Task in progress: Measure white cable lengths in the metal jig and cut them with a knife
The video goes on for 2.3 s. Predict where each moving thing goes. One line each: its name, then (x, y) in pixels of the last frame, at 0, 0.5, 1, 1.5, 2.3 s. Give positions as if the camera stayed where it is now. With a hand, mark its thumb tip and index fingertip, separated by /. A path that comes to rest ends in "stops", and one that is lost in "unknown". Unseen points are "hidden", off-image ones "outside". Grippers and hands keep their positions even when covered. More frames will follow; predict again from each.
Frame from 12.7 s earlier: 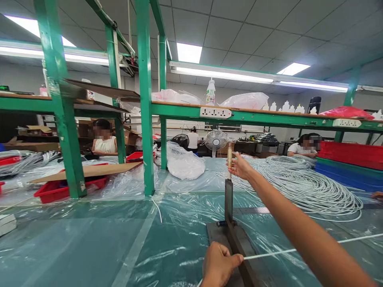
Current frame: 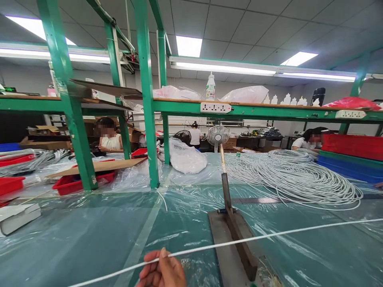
white cable: hidden (233, 248) (248, 246) (244, 244) (244, 240)
cutter knife lever with wooden handle: (225, 179) (225, 179) (225, 179) (225, 178) (260, 233)

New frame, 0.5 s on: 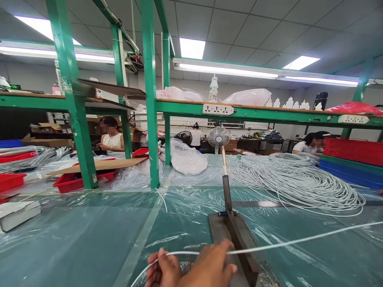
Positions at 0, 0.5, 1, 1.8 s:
white cable: (233, 252) (249, 250) (245, 248) (244, 244)
cutter knife lever with wooden handle: (226, 182) (226, 182) (226, 180) (262, 237)
left hand: (230, 267)/(234, 249) (237, 248)/(232, 258) (235, 247)/(224, 251) (235, 244)/(228, 249)

